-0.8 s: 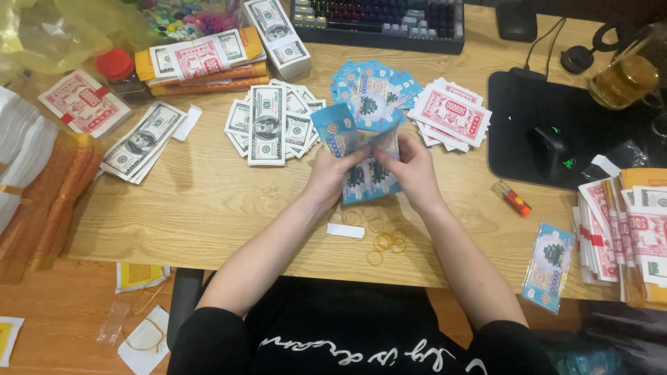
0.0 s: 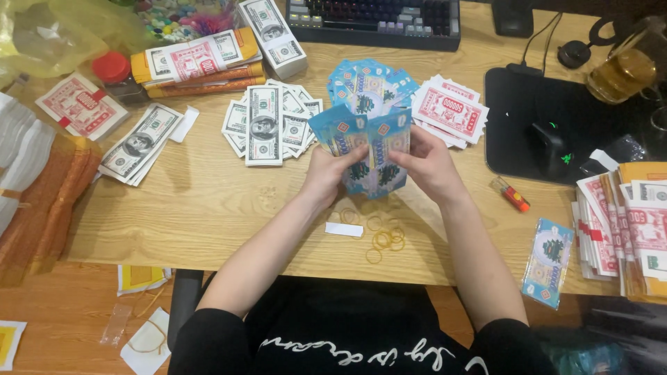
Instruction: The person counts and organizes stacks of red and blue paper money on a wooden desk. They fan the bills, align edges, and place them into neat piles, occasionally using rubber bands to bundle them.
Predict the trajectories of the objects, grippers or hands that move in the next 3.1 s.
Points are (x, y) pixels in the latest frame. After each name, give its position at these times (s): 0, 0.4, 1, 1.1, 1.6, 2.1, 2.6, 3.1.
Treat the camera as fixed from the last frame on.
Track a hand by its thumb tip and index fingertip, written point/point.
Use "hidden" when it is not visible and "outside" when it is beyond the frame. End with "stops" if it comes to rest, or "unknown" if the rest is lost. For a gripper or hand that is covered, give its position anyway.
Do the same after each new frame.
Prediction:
stack of blue paper bills: (348, 149) (351, 153) (349, 151) (351, 149) (328, 138) (303, 130) (325, 145) (328, 143)
blue paper bill: (389, 151) (385, 156) (385, 148) (386, 150) (379, 94) (364, 83) (358, 90) (358, 90)
blue paper bill: hidden hidden hidden hidden hidden hidden (347, 152) (385, 134)
left hand: (375, 145)/(366, 139) (379, 154)/(370, 145) (370, 135)/(368, 142) (378, 143)/(374, 144) (336, 123)/(336, 114) (311, 117)/(313, 111) (349, 128)/(343, 124) (345, 137)/(339, 122)
right hand: (380, 155)/(387, 125) (378, 149)/(380, 143) (377, 143)/(383, 131) (381, 141)/(388, 129) (407, 115)/(411, 112) (392, 88)/(394, 84) (346, 149)/(346, 119) (380, 132)/(377, 129)

